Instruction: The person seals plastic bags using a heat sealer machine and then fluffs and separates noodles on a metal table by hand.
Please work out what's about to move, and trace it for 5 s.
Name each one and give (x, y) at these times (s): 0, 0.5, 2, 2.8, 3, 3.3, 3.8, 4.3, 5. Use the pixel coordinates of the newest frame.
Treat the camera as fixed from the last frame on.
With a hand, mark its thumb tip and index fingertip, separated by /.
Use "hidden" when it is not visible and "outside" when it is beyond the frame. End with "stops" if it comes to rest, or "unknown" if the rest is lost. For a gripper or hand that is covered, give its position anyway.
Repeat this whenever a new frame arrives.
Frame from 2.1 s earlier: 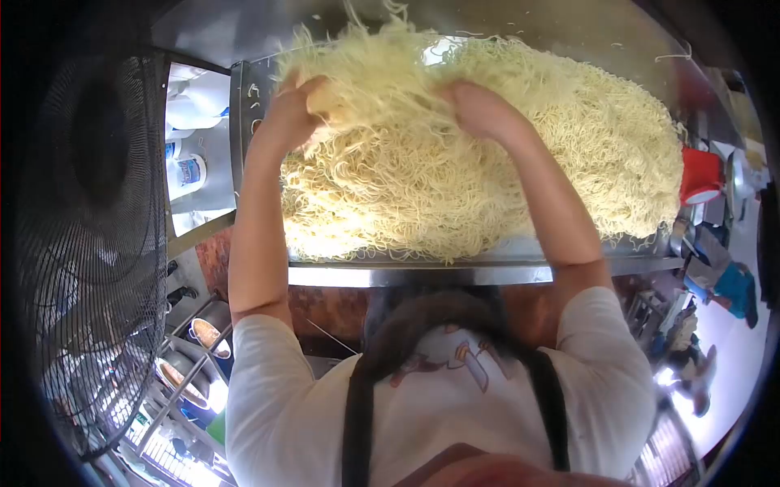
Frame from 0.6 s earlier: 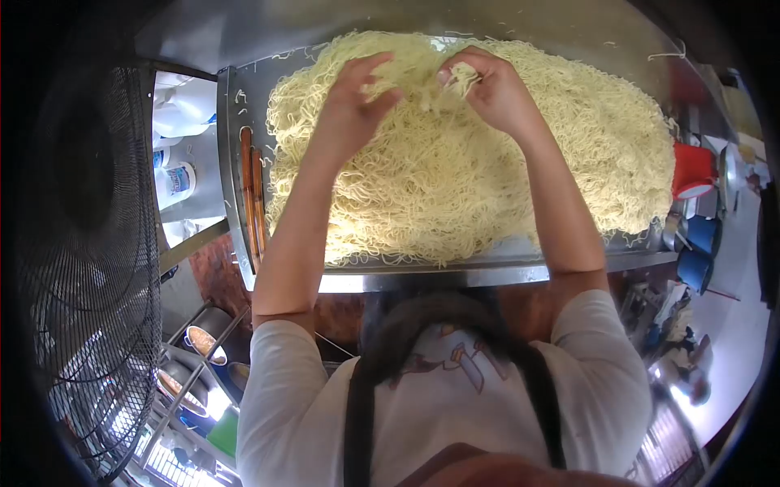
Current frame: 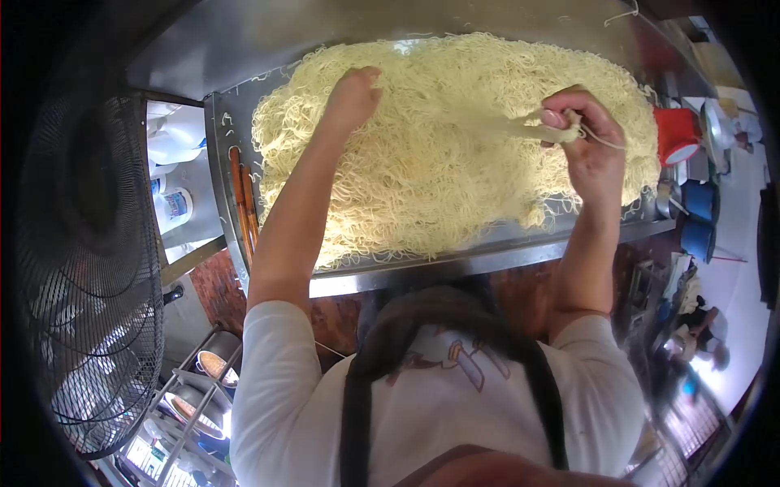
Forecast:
pile of yellow noodles: (433, 140) (451, 147) (585, 198) (583, 163) (626, 184) (582, 156) (592, 176) (448, 160) (506, 142)
left hand: (379, 88)/(379, 74) (374, 93)/(365, 87) (580, 176)/(565, 170) (548, 186)/(533, 183) (491, 206)/(481, 206) (484, 183)/(482, 202) (579, 130)/(574, 136) (558, 181)/(552, 168) (426, 117)/(425, 111)
right hand: (544, 115)/(545, 106) (531, 157)/(521, 133) (680, 168)/(677, 162) (605, 212)/(600, 190) (672, 196)/(668, 170) (718, 125)/(722, 111) (558, 207)/(550, 199) (515, 173)/(519, 163) (630, 102)/(633, 89)

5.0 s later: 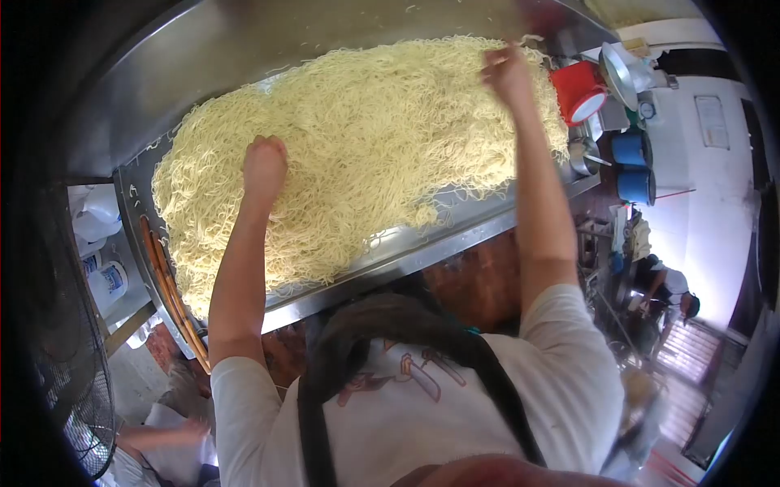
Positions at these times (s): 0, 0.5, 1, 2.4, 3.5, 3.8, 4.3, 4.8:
pile of yellow noodles: (360, 152) (346, 160) (325, 155) (175, 176) (252, 177) (270, 171) (286, 165) (252, 186)
left hand: (281, 152)/(280, 146) (291, 129)/(287, 128) (302, 170)/(298, 157) (84, 153)/(73, 158) (151, 185)/(127, 183) (181, 167)/(183, 166) (210, 200)/(186, 191) (117, 211)/(104, 193)
right hand: (488, 68)/(490, 54) (326, 156)/(323, 122) (487, 49)/(476, 46) (197, 49)/(186, 24) (238, 150)/(226, 115) (226, 173)/(227, 142) (287, 200)/(282, 158) (211, 201)/(203, 164)

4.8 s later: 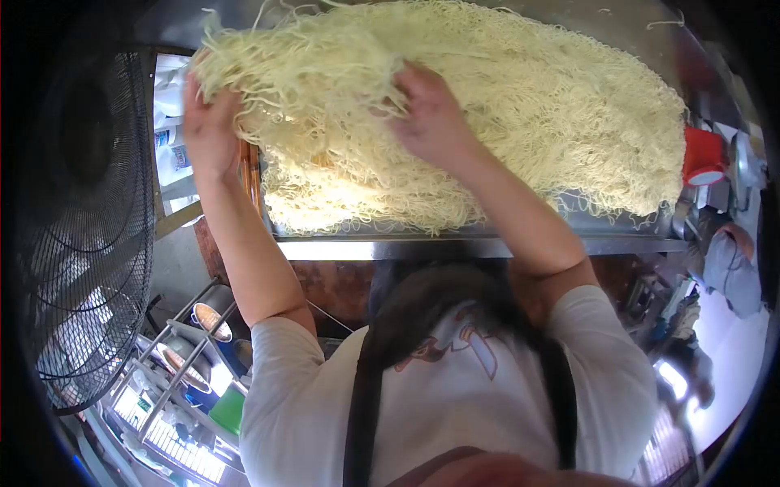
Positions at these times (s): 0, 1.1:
left hand: (234, 82)/(219, 58) (341, 164)/(322, 147)
right hand: (373, 110)/(376, 64) (418, 184)/(412, 157)

